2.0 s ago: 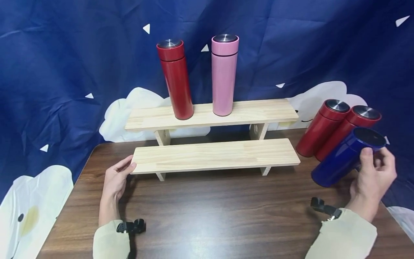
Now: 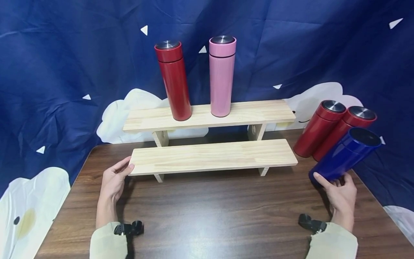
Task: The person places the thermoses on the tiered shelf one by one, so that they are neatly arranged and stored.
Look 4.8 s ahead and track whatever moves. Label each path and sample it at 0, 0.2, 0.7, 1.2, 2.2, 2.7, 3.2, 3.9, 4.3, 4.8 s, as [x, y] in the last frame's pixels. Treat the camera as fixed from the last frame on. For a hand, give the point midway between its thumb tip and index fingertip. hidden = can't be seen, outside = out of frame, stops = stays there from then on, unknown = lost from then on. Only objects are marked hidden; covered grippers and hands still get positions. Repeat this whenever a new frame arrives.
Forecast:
blue thermos: [343, 158] [343, 157] [348, 158] [363, 153] [351, 128] [333, 115] [328, 105] [308, 79] [292, 75] [274, 73]
right hand: [329, 170] [332, 170] [330, 168] [336, 162] [315, 142] [300, 130] [295, 119] [283, 102] [275, 97] [266, 94]

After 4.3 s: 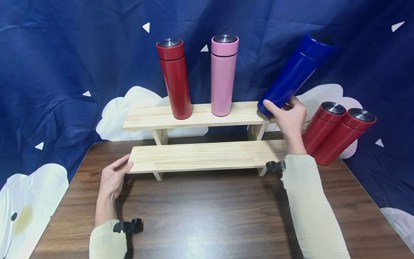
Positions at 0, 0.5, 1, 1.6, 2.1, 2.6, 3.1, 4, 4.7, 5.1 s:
blue thermos: [294, 76] [275, 74] [271, 73] stops
right hand: [276, 98] [267, 95] [264, 94] [265, 95] [267, 96] [285, 102] [308, 114] [346, 147] [340, 154] [336, 151]

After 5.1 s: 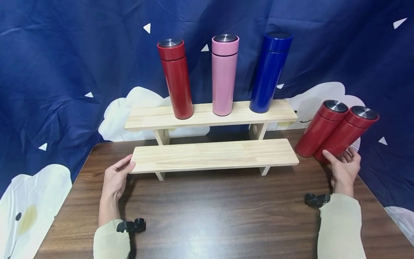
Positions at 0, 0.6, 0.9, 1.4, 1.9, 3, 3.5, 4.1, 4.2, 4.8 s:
red thermos: [345, 135] [346, 134] [347, 135] [360, 138] [365, 139] [363, 131] [348, 125] [318, 118] [314, 117] [299, 117]
right hand: [339, 150] [334, 149] [335, 148] [341, 151] [340, 150] [332, 140] [316, 136] [293, 132] [290, 132] [277, 132]

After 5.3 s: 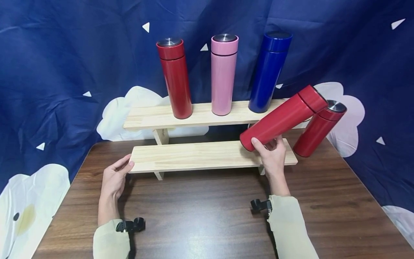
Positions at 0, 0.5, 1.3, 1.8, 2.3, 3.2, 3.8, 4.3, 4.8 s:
red thermos: [283, 119] [267, 121] [246, 124] [231, 123] [218, 124] [201, 123] stops
right hand: [265, 133] [251, 136] [234, 139] [223, 139] [214, 140] [206, 140] [208, 142] [209, 142] [222, 141]

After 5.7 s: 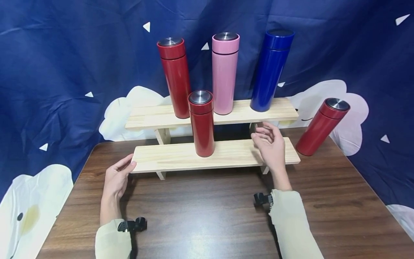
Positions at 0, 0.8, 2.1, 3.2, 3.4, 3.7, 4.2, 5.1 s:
red thermos: [322, 127] [322, 127] [322, 127] [323, 126] [322, 126] [324, 126] [329, 126] [339, 126]
right hand: [262, 129] [299, 133] [319, 148] [315, 142] [315, 142] [315, 141] stops

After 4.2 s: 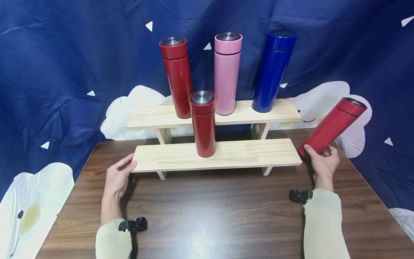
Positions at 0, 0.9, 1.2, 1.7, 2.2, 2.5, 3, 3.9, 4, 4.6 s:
red thermos: [332, 127] [342, 128] [343, 127] [337, 126] [331, 119] [324, 118] [314, 117] [297, 113] [295, 114] [280, 115]
right hand: [319, 144] [321, 143] [319, 141] [313, 140] [305, 135] [300, 135] [293, 135] [279, 134] [277, 133] [266, 134]

